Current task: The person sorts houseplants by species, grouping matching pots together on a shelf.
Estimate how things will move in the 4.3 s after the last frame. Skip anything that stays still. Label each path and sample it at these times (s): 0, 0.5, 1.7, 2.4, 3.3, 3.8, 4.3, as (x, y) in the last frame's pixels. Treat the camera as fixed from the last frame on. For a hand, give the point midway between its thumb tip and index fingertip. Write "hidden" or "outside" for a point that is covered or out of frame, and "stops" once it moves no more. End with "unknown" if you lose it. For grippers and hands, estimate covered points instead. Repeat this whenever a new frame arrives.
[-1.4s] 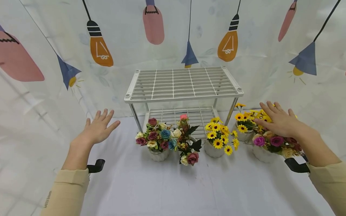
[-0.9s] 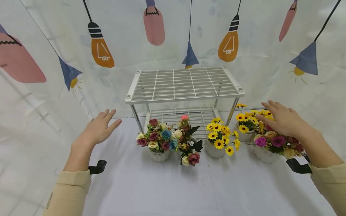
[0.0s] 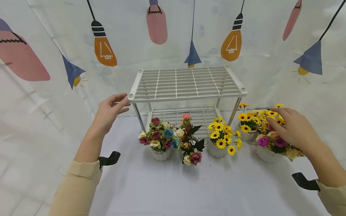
white pot of purple, red and cream roses: (273, 146) (273, 146) (273, 146) (273, 146) (276, 144) (276, 144) (285, 134)
right hand: (266, 115) (277, 125) (300, 156) (277, 154) (272, 149) (272, 150) (276, 144)

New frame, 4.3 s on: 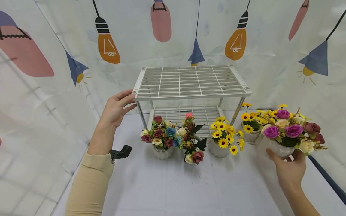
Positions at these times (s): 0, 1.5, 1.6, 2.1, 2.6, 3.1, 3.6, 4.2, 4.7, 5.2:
white pot of purple, red and cream roses: (289, 135) (272, 85) (264, 83) (227, 68) (190, 60) (163, 55) (154, 53) (150, 56) stops
right hand: (279, 144) (255, 100) (249, 97) (217, 83) (182, 78) (157, 70) (150, 68) (148, 69) (151, 66) (161, 70)

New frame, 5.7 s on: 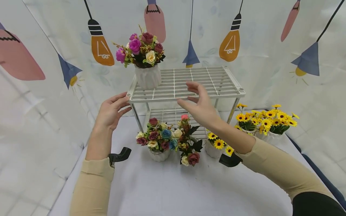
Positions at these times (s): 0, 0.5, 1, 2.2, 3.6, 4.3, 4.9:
white ribbed pot of yellow sunflowers: (276, 125) (276, 125) (276, 125) (276, 125) (275, 124) (285, 125) (293, 116)
right hand: (178, 91) (217, 105) (244, 124) (281, 136) (274, 132) (282, 132) (291, 121)

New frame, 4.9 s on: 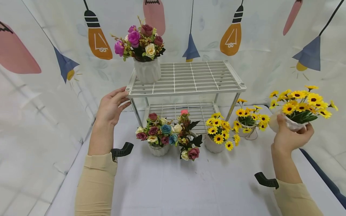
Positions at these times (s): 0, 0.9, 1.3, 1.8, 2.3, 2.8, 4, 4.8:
white ribbed pot of yellow sunflowers: (296, 112) (286, 64) (260, 53) (219, 46) (194, 47) (187, 49) (183, 52) (183, 52)
right hand: (291, 116) (281, 73) (255, 61) (214, 55) (188, 54) (181, 56) (187, 56) (221, 79)

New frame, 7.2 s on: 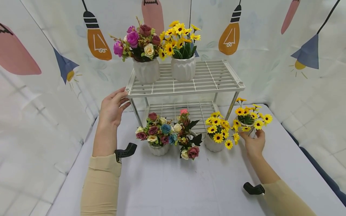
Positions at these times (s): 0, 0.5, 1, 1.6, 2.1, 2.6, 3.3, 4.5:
white pot of yellow and orange sunflowers: (249, 120) (250, 120) (248, 119) (250, 120) (257, 115) (267, 106) (279, 78) (237, 48)
right hand: (246, 130) (245, 125) (245, 123) (243, 125) (248, 120) (258, 108) (268, 83) (224, 57)

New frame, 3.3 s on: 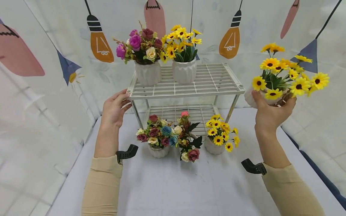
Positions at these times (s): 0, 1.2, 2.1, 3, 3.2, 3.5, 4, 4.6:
white pot of yellow and orange sunflowers: (277, 81) (237, 52) (222, 53) stops
right hand: (267, 86) (224, 60) (215, 57) (230, 63) (233, 67) (238, 76) (250, 103) (249, 132)

